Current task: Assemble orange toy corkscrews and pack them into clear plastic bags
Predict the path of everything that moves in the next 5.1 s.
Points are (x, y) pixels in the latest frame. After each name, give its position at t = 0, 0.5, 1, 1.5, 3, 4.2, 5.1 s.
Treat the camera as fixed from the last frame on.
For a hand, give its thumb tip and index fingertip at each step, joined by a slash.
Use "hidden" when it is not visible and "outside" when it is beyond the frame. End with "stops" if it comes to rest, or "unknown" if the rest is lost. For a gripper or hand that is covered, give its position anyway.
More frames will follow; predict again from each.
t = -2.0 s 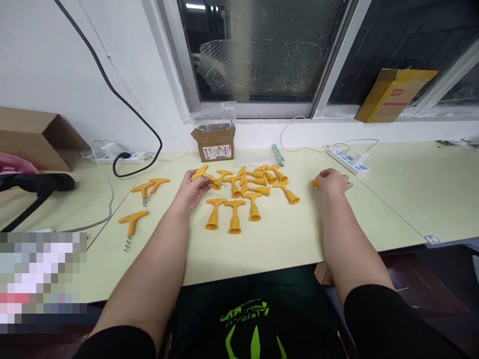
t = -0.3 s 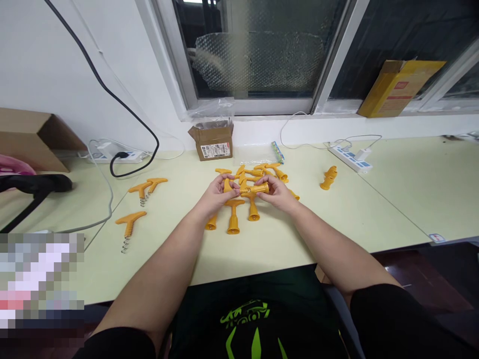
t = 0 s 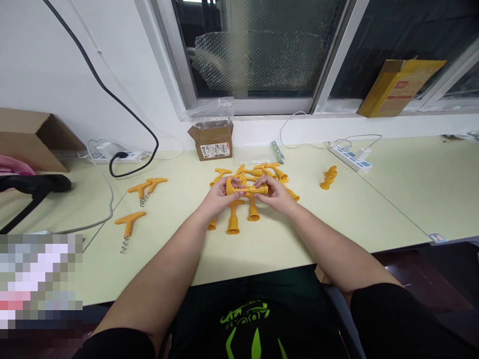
orange T-handle corkscrew: (231, 187) (234, 194) (233, 192) (230, 189) (228, 186) (244, 188) (268, 204)
orange corkscrew sleeve: (258, 190) (257, 200) (256, 195) (252, 192) (247, 190) (265, 195) (281, 221)
left hand: (245, 193)/(239, 183) (251, 200)/(237, 193) (249, 198)/(235, 192) (248, 196)/(235, 192) (240, 193)/(233, 187) (238, 185)/(235, 187) unknown
right hand: (255, 195)/(257, 189) (253, 188)/(253, 194) (256, 184)/(255, 193) (252, 192)/(256, 192) (255, 188)/(252, 187) (258, 199)/(264, 193) (270, 217)/(273, 209)

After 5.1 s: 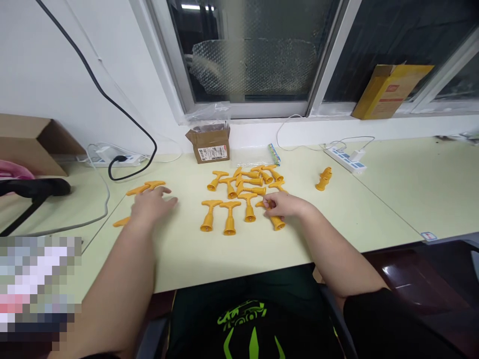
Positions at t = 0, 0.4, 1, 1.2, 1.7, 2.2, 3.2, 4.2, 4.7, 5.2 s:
orange T-handle corkscrew: (122, 222) (134, 217) (171, 194) (200, 184) (213, 187) (213, 188) (221, 193) (217, 188) (211, 186) (188, 179)
orange corkscrew sleeve: (321, 184) (321, 184) (310, 180) (281, 173) (256, 184) (254, 185) (250, 194) (245, 189) (239, 186) (206, 188)
right hand: (266, 218)/(270, 210) (271, 196)/(271, 193) (305, 187)/(304, 182) (279, 177)/(280, 166) (256, 189)/(256, 181) (255, 188)/(255, 181) (248, 183)/(247, 193) (247, 192)/(250, 184) (252, 183)/(253, 185) (315, 171)/(319, 164)

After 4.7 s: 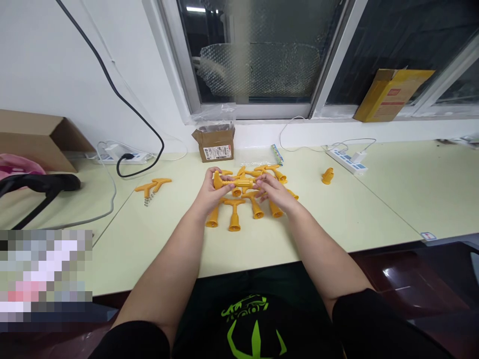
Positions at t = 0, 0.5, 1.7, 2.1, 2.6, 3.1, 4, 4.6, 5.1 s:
orange T-handle corkscrew: (220, 182) (197, 176) (204, 183) stops
orange corkscrew sleeve: (245, 183) (212, 185) (201, 195) stops
orange T-handle corkscrew: (160, 182) (160, 182) (171, 185) (193, 159) (216, 174) (226, 179) (226, 182) (226, 183) (245, 188)
orange corkscrew sleeve: (326, 178) hidden (330, 173) (297, 164) (261, 178) (252, 183) (246, 186) (248, 187) (266, 196)
left hand: (236, 186)/(221, 175) (204, 179)/(197, 171) (181, 192)/(177, 187) (199, 165)/(195, 154) (225, 172)/(220, 176) (237, 177)/(233, 183) (241, 179)/(240, 182) (243, 186)/(234, 184) (233, 182)/(226, 173)
right hand: (257, 181)/(257, 183) (317, 171)/(322, 164) (326, 176)/(330, 169) (293, 166)/(297, 161) (259, 181)/(262, 175) (254, 188)/(255, 181) (249, 194)/(251, 193) (251, 185)/(252, 188) (262, 191)/(255, 186)

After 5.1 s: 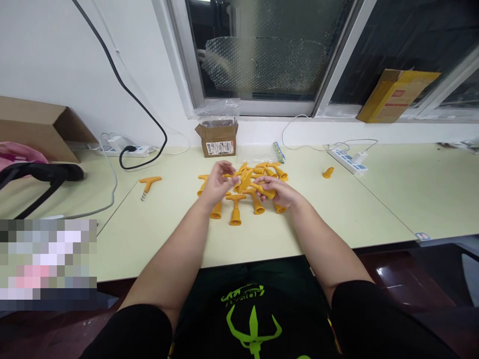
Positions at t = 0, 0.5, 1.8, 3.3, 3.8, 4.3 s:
orange T-handle corkscrew: (248, 183) (294, 172) hidden (293, 172) stops
orange corkscrew sleeve: (267, 192) (305, 176) stops
orange T-handle corkscrew: (149, 182) (153, 180) (224, 167) (234, 184) (229, 180) (236, 191)
orange corkscrew sleeve: (328, 173) (328, 173) (278, 166) (258, 191) (254, 185) (259, 192)
left hand: (235, 177)/(229, 168) (165, 183)/(160, 178) (222, 170)/(220, 165) (250, 192)/(237, 185) (243, 185)/(232, 181) (248, 198)/(237, 192)
right hand: (263, 187)/(257, 183) (299, 180)/(300, 176) (276, 172)/(274, 162) (252, 183)/(255, 194) (253, 190)/(254, 185) (254, 186)/(257, 191)

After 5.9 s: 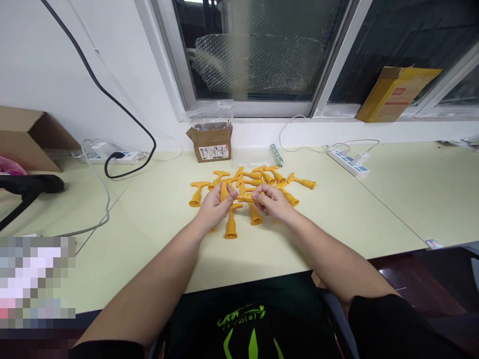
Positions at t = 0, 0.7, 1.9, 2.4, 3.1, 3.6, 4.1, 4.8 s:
orange T-handle corkscrew: hidden (268, 199) (268, 199) (268, 199) (268, 199) (268, 199) (268, 199) (261, 183)
orange corkscrew sleeve: hidden (277, 214) (277, 214) (277, 214) (277, 214) (277, 214) (277, 215) (242, 183)
orange T-handle corkscrew: (225, 193) (171, 181) (174, 197) stops
orange corkscrew sleeve: (247, 197) (192, 173) (182, 181) stops
clear plastic bag with printed header: hidden (249, 166) (249, 166) (250, 163) (241, 189) (241, 185) (234, 169) (217, 183)
left hand: (238, 192)/(231, 195) (177, 175)/(177, 180) unknown
right hand: (251, 194)/(256, 198) (266, 184)/(267, 183) (264, 171)/(261, 169) (264, 167)/(258, 161) (268, 179)/(266, 181) (264, 184)/(258, 179) (265, 204)/(263, 198) (261, 181)/(275, 182)

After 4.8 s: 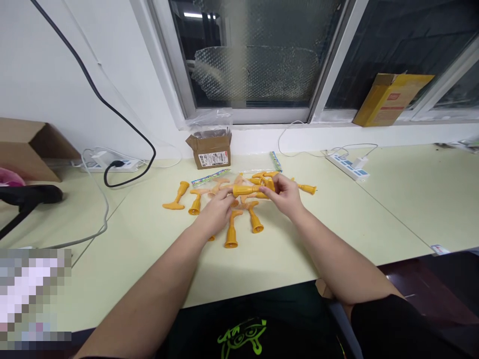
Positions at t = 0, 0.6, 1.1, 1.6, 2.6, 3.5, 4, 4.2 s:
orange T-handle corkscrew: (261, 189) (253, 193) (247, 196) (237, 192) stops
orange corkscrew sleeve: (242, 190) (237, 190) (226, 190) (222, 188) stops
clear plastic bag with printed header: (217, 190) (212, 187) (221, 184) (227, 187) (220, 190) stops
left hand: (228, 205)/(241, 198) (232, 206)/(244, 189) (239, 211)/(255, 192) (247, 216)/(267, 206) (233, 208)/(244, 194) (236, 210)/(246, 196) (236, 211)/(250, 197) (237, 213)/(251, 197)
right hand: (261, 188)/(275, 189) (245, 199)/(251, 194) (247, 194)/(248, 194) (243, 198)/(244, 201) (264, 202)/(265, 196) (266, 186)/(268, 184) (250, 199)/(254, 185) (253, 198)/(256, 180)

